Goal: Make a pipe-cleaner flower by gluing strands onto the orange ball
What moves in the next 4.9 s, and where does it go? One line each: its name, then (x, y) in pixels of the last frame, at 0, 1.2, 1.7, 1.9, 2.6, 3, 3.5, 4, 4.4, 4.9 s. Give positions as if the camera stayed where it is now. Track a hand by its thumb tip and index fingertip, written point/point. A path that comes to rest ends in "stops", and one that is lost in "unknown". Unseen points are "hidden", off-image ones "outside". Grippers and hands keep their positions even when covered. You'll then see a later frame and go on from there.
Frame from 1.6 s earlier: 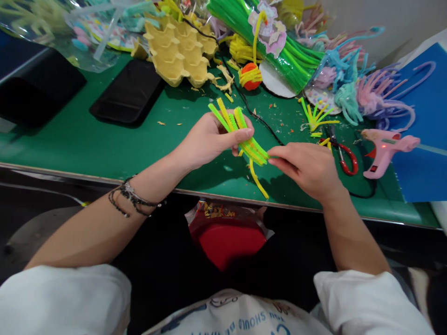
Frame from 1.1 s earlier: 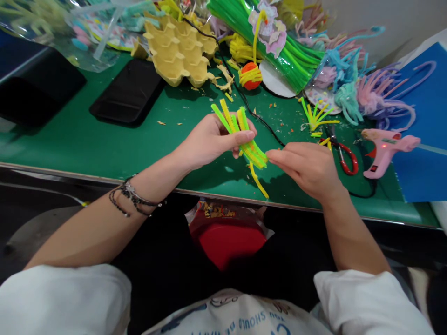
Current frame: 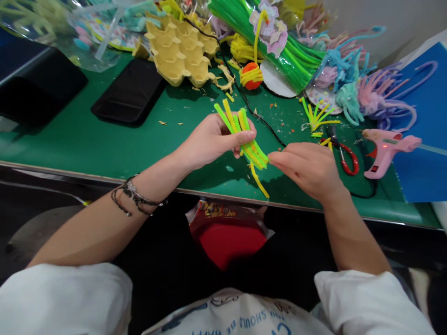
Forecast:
green and yellow pipe-cleaner bundle: (244, 137) (247, 138) (246, 137) (241, 130) (241, 125) (241, 126) (241, 126) (239, 124) (238, 124) (236, 120)
pink hot glue gun: (388, 148) (388, 148) (390, 147) (380, 145) (335, 137) (328, 138) (329, 138) (326, 140) (327, 141) (354, 142)
left hand: (255, 136)/(252, 138) (259, 140)/(255, 142) (257, 132)/(256, 139) (254, 123)/(253, 129) (248, 123)/(250, 124) (248, 125)/(251, 127) (249, 126)/(250, 127) (249, 124)/(249, 126) (246, 122)/(247, 124) (244, 119)/(243, 121)
right hand: (274, 160)/(267, 160) (321, 162)/(327, 167) (369, 161)/(399, 167) unknown

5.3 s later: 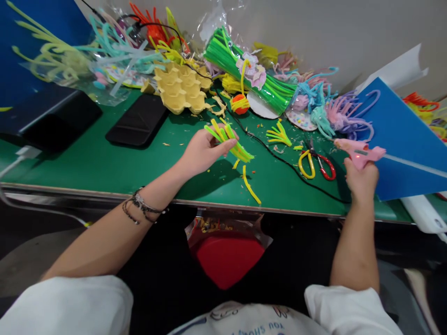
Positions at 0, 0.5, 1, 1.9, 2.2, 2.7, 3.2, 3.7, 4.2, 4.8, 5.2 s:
green and yellow pipe-cleaner bundle: (230, 142) (233, 147) (228, 141) (205, 127) (215, 137) (254, 136) (249, 143) (251, 147) (252, 147) stops
single yellow pipe-cleaner strand: (249, 186) (249, 186) (249, 186) (308, 154) (299, 118) (287, 118) (275, 120) (263, 135) stops
left hand: (237, 142)/(236, 143) (239, 147)/(241, 149) (234, 140)/(234, 141) (212, 120)/(211, 124) (223, 128)/(219, 133) (263, 129)/(259, 136) (258, 142)/(254, 144) (258, 146)/(256, 147) (260, 148)/(257, 149) stops
right hand: (343, 160)/(352, 160) (344, 170)/(358, 171) (248, 195)/(253, 191) (295, 145)/(284, 148) (293, 106)/(277, 121) (285, 115)/(272, 123) (277, 125)/(271, 137) (265, 141)/(260, 148) (264, 142)/(261, 147) (263, 141)/(265, 140) (264, 136)/(265, 138)

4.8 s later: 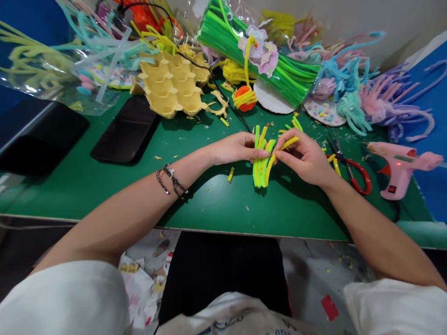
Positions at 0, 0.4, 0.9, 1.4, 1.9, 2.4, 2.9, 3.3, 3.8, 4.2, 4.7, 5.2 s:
green and yellow pipe-cleaner bundle: (261, 158) (263, 158) (265, 158) (265, 158) (265, 155) (263, 155) (262, 153) (264, 147) (263, 145) (265, 144) (263, 146) (263, 150)
single yellow pipe-cleaner strand: (274, 155) (274, 156) (275, 156) (274, 154) (274, 151) (272, 151) (270, 152) (272, 146) (272, 142) (271, 141) (270, 148) (269, 153)
scissors with red and yellow handles: (344, 164) (344, 164) (344, 164) (344, 164) (344, 164) (344, 164) (344, 164) (344, 164) (349, 159) (335, 157) (303, 163) (305, 169)
left hand: (273, 162)/(267, 160) (273, 162)/(271, 161) (270, 161)/(269, 160) (270, 161)/(271, 161) (274, 158)/(275, 157) (273, 156)/(269, 156) (272, 155)/(267, 155) (273, 147)/(269, 147) (273, 145)/(268, 146) (271, 141)/(266, 144) (273, 142)/(262, 148) (275, 147)/(260, 152)
right hand: (274, 153)/(278, 150) (277, 147)/(277, 147) (274, 148)/(277, 148) (273, 150)/(276, 147) (272, 150)/(279, 144) (269, 149)/(282, 148) (314, 142)/(323, 153) (338, 174)/(351, 176) (354, 171)/(362, 164) (329, 159)/(346, 169) (297, 171)/(316, 179) (294, 174)/(306, 183)

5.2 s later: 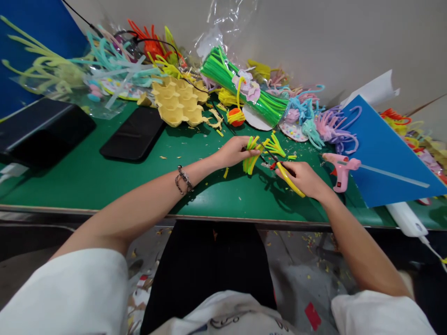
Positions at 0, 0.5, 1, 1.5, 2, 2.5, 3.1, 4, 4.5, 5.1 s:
green and yellow pipe-cleaner bundle: (251, 155) (251, 156) (250, 153) (247, 149) (247, 159) (247, 164) stops
single yellow pipe-cleaner strand: (255, 157) (255, 158) (255, 155) (254, 149) (252, 159) (251, 164) stops
left hand: (260, 152)/(249, 156) (260, 153)/(248, 157) (260, 151)/(251, 155) (254, 143)/(251, 145) (252, 145)/(251, 135) (251, 163)/(257, 149) (250, 169)/(257, 157) (246, 171)/(250, 164) (245, 174)/(248, 166) (247, 166)/(250, 166)
right hand: (273, 170)/(282, 179) (273, 171)/(289, 180) (276, 169)/(294, 178) (288, 160)/(288, 163) (274, 152)/(271, 155) (278, 155)/(274, 161) (269, 173)/(267, 176) (258, 177)/(256, 172) stops

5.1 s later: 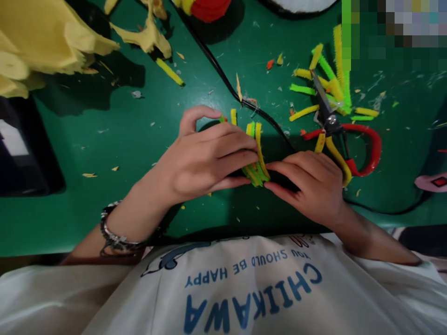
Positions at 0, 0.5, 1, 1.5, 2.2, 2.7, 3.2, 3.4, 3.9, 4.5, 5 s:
left hand: (251, 175)/(258, 163) (247, 169)/(267, 155) (251, 171)/(276, 153) (253, 173)/(250, 165) (249, 163)/(243, 163) (248, 160)/(245, 161) unknown
right hand: (266, 183)/(266, 169) (269, 181)/(264, 169) (270, 180)/(262, 167) (270, 185)/(268, 185) (269, 188)/(272, 181) (270, 180)/(266, 178) (275, 182)/(267, 181) (276, 176)/(269, 161) (276, 172)/(273, 169) (276, 171)/(276, 173) (279, 169)/(278, 180)

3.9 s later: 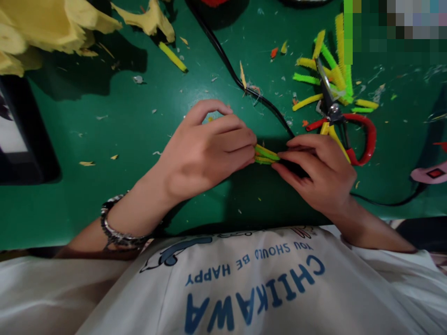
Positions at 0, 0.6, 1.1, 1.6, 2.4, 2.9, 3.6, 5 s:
left hand: (252, 151)/(247, 154) (246, 143)/(247, 156) (250, 146)/(246, 153) (252, 149)/(245, 155) stops
right hand: (278, 162)/(275, 159) (278, 162)/(278, 164) (282, 159)/(280, 171) (288, 159)/(283, 164) (281, 164)/(280, 165) (277, 164)/(275, 162) (280, 165)/(277, 174) (276, 158)/(273, 154)

